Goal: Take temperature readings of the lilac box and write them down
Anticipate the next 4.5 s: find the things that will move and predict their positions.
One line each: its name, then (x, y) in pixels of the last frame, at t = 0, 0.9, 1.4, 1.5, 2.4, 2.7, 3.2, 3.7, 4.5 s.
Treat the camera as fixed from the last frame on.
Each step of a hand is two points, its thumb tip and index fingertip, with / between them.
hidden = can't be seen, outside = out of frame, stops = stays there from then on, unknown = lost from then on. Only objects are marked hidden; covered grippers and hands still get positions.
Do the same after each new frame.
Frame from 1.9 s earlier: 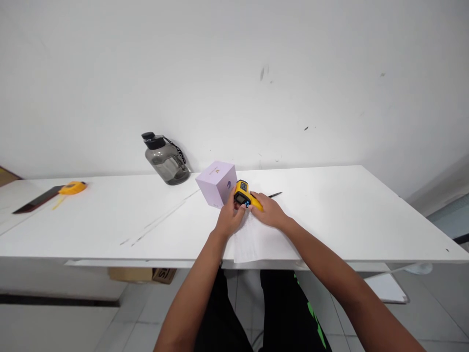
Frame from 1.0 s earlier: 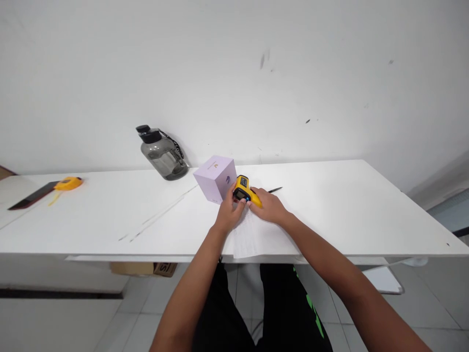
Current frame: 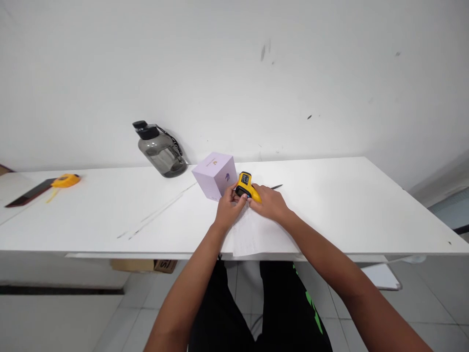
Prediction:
yellow and black infrared thermometer: (246, 187) (241, 198) (240, 205) (240, 205) (240, 204) (240, 205) (241, 204) (241, 205) hidden
black pen: (274, 188) (260, 192) (283, 183) (279, 205) (270, 205) stops
right hand: (248, 200)/(250, 186) (268, 188)/(262, 183) (271, 173)/(272, 173) (259, 191)/(262, 194) (248, 211)/(256, 220) (248, 213)/(257, 221) (249, 213)/(258, 221) stops

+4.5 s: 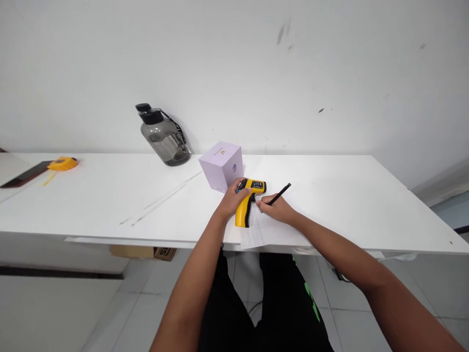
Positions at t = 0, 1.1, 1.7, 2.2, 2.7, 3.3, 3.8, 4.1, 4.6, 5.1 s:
yellow and black infrared thermometer: hidden (247, 196) (258, 187) (269, 178) (274, 179) (264, 187) stops
lilac box: (221, 165) (221, 165) (221, 165) (221, 165) (221, 165) (236, 176) stops
black pen: (276, 197) (273, 189) (266, 180) (279, 180) stops
right hand: (256, 204)/(266, 212) (282, 181)/(276, 173) (273, 181)/(273, 182) (258, 192)/(260, 176) (262, 188)/(261, 181) (252, 202)/(258, 195) stops

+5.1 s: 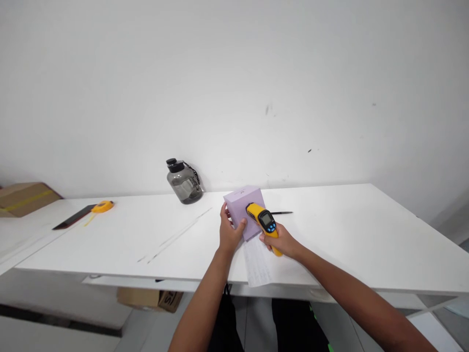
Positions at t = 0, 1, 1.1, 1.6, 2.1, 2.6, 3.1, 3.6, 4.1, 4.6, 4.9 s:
yellow and black infrared thermometer: (265, 222) (265, 222) (265, 222) (265, 221) (267, 219) (263, 218) (264, 208) (250, 222) stops
lilac box: (245, 212) (244, 211) (244, 211) (245, 211) (235, 205) (234, 201) stops
black pen: (278, 212) (278, 212) (278, 212) (278, 212) (278, 212) (278, 212) (278, 212) (278, 212) (278, 212) (277, 209) (283, 192)
left hand: (244, 219)/(225, 202) (244, 218)/(225, 202) (244, 218)/(225, 202) (245, 218)/(226, 203) (243, 215)/(217, 203) (234, 212)/(218, 204) (253, 223)/(250, 211) (257, 224)/(242, 205) (252, 219)/(241, 209) stops
right hand: (255, 238)/(261, 231) (254, 239)/(262, 232) (255, 238)/(261, 231) (255, 239)/(264, 232) (256, 233)/(262, 225) (256, 232)/(260, 223) (259, 226)/(264, 205) (263, 231)/(251, 218) (270, 221)/(264, 211) (287, 210)/(283, 214) (284, 203)/(283, 199)

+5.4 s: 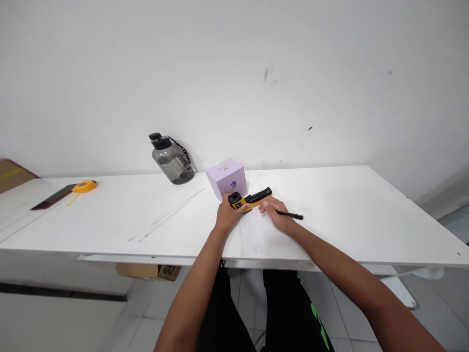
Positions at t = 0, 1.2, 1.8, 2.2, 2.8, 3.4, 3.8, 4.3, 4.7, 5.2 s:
black pen: (286, 213) (269, 212) (266, 211) (266, 211) (265, 211) (273, 209) (278, 196) (276, 197) (282, 194) (282, 194)
left hand: (248, 204)/(235, 199) (249, 205)/(235, 200) (250, 205)/(235, 200) (249, 204)/(235, 200) (250, 204)/(236, 200) (249, 204)/(238, 197) (249, 203)/(238, 197) (249, 204)/(238, 197) (249, 204)/(239, 197) (222, 198)/(222, 190)
right hand: (262, 202)/(265, 213) (254, 216)/(261, 226) (254, 217)/(262, 226) (255, 215)/(264, 224) (255, 214)/(265, 223) (260, 200)/(263, 210) (288, 186)/(283, 180) (289, 190)/(286, 188) (271, 196)/(265, 191) (257, 208)/(249, 195)

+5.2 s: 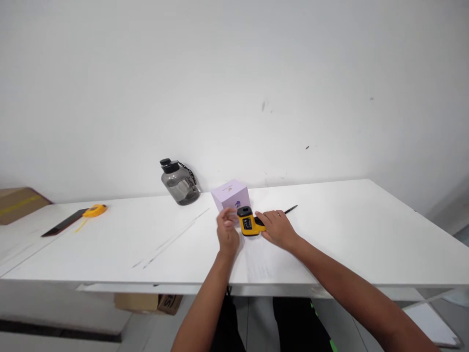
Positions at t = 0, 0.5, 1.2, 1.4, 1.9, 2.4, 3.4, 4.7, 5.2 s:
yellow and black infrared thermometer: (250, 224) (269, 212) (263, 220) (264, 221) (263, 221) (264, 221) (277, 203) stops
lilac box: (231, 199) (232, 201) (242, 208) stops
left hand: (228, 219)/(227, 210) (237, 212)/(215, 208) (241, 215)/(233, 212) stops
right hand: (263, 227)/(254, 214) (261, 223)/(266, 219) (254, 233)/(262, 230) (254, 233)/(262, 230) (254, 234)/(262, 231) (254, 234)/(261, 231) (269, 211)/(276, 210) stops

